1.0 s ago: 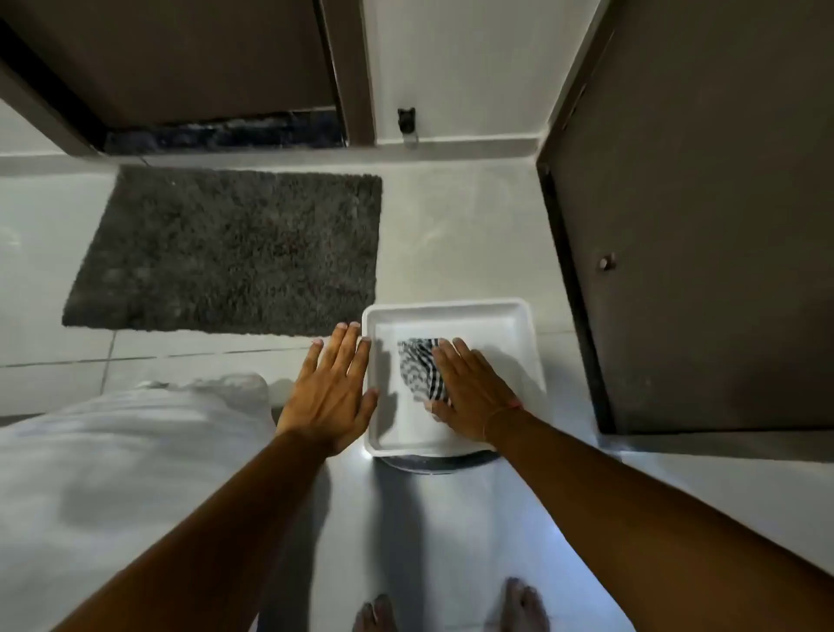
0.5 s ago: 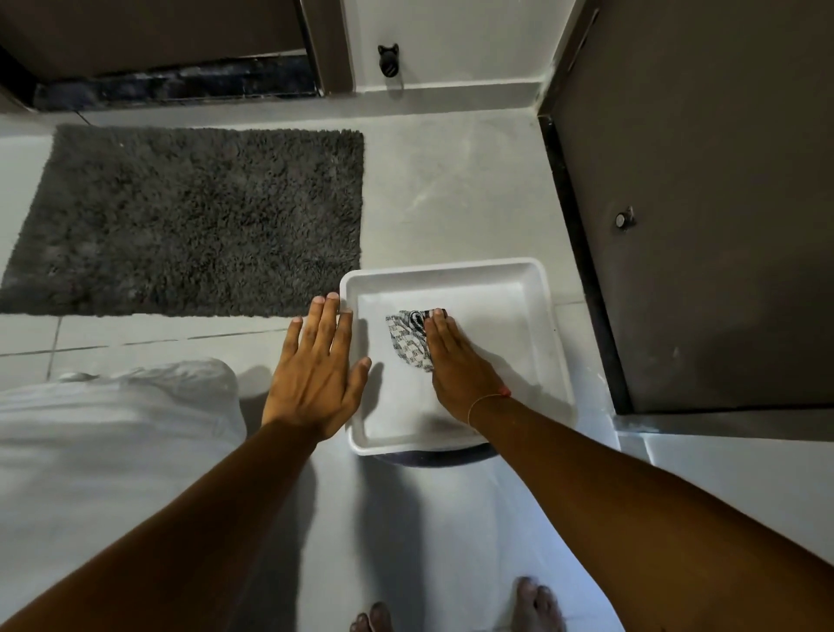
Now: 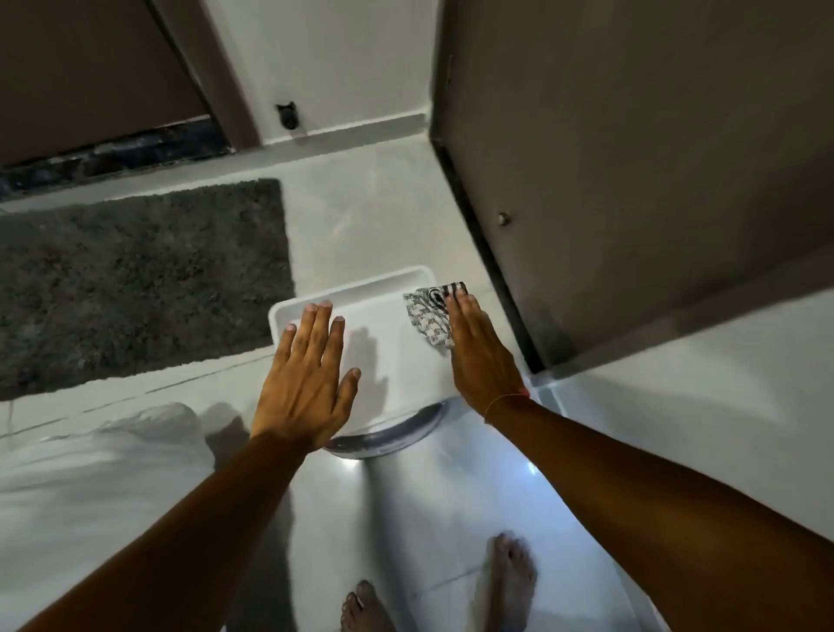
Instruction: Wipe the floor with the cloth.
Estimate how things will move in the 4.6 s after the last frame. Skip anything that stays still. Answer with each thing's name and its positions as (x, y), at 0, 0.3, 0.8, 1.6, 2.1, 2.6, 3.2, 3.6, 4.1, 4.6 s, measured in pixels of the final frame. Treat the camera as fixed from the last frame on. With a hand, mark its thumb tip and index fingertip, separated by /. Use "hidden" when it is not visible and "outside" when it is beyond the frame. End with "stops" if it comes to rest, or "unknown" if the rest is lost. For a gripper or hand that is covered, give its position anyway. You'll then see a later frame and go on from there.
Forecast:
black and white checked cloth: (435, 314) (582, 489) (583, 532) (577, 507) (575, 500) (559, 465) (543, 433) (532, 407) (597, 552) (577, 505)
left hand: (354, 366)/(333, 318) (487, 485)/(476, 430) (495, 506)/(486, 470) (489, 482)/(477, 444) (491, 483)/(477, 441) (495, 480)/(478, 435) (493, 469)/(477, 423) (498, 472)/(479, 424) (508, 496)/(492, 447) (509, 495)/(492, 446)
right hand: (466, 345)/(457, 298) (602, 529)/(608, 481) (590, 563)/(600, 531) (557, 532)/(574, 508) (552, 521)/(576, 500) (535, 483)/(561, 461) (524, 456)/(549, 432) (507, 430)/(534, 402) (578, 581)/(603, 560) (559, 534)/(569, 506)

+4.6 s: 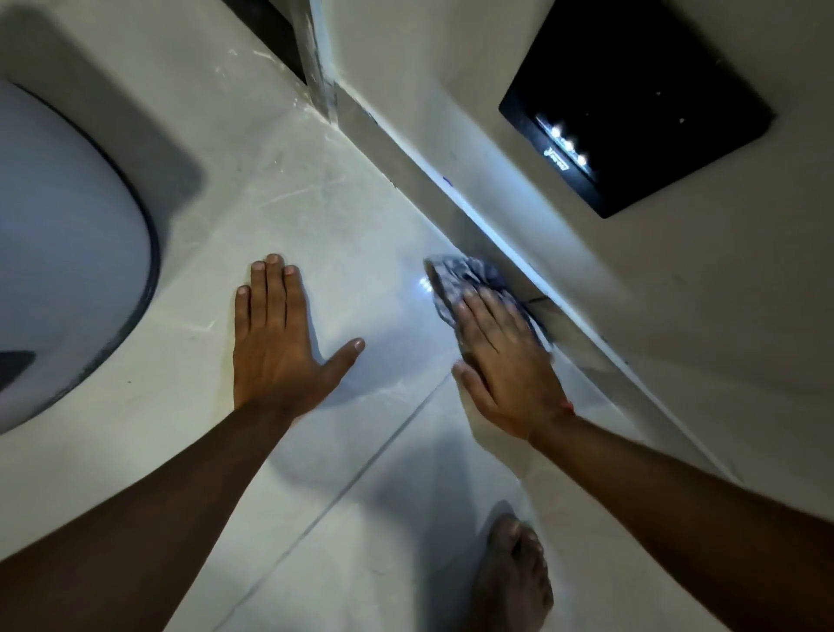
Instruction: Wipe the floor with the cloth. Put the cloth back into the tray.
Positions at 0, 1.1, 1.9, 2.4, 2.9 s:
black and white checked cloth: (477, 295) (376, 195) (534, 352) (428, 280) hidden
left hand: (356, 338)/(286, 268) (331, 319)/(266, 258) (329, 322)/(266, 261) (148, 400)/(28, 263) unknown
right hand: (463, 359)/(466, 305) (364, 248)/(371, 196) (551, 414)/(533, 355) (486, 347)/(447, 294) unknown

